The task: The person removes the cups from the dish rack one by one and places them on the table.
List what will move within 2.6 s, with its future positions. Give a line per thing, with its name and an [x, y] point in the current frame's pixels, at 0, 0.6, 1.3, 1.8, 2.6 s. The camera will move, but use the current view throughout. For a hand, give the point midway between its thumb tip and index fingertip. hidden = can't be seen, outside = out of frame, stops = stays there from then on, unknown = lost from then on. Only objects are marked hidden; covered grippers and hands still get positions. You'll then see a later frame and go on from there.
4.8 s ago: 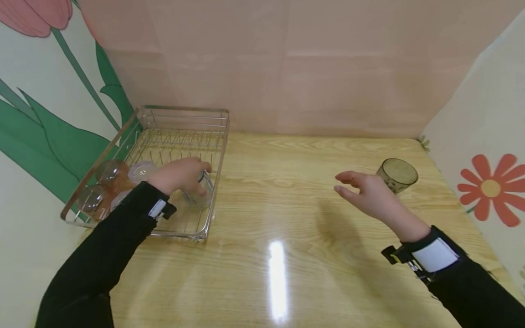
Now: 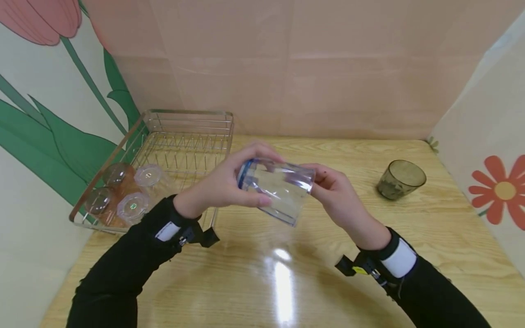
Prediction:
blue-rimmed clear tumbler: [276, 188] [286, 192] [295, 198] [296, 198] [333, 188]
left hand: [289, 180] [300, 185] [310, 194] [309, 194] [261, 168]
right hand: [310, 177] [313, 176] [312, 176] [312, 178] [353, 180]

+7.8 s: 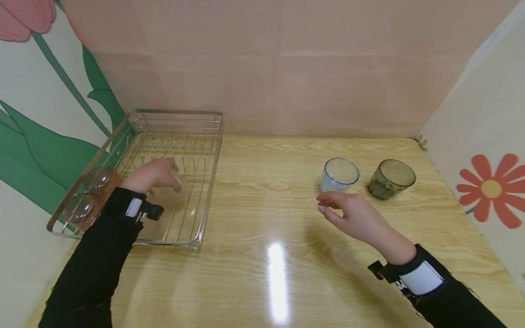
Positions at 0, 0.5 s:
clear faceted tumbler: [167, 180] [176, 169]
left hand: [193, 179] [198, 167]

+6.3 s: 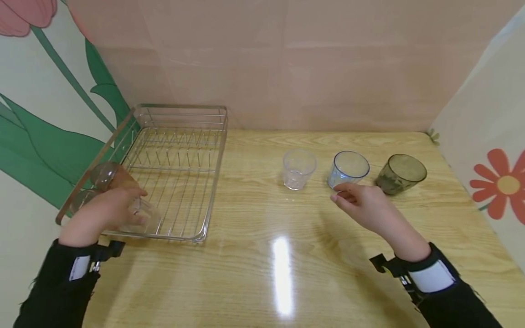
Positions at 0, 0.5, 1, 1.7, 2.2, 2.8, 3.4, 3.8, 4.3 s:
clear faceted tumbler with green sticker: [138, 214] [141, 213] [142, 213] [145, 209] [145, 208] [168, 185] [226, 217] [267, 240] [270, 244]
left hand: [162, 207] [164, 205] [168, 208] [171, 205] [171, 201] [188, 174] [241, 198] [281, 225] [282, 231]
right hand: [346, 193] [343, 194] [341, 196] [338, 203] [335, 206] [326, 199] [304, 199] [295, 213] [300, 217]

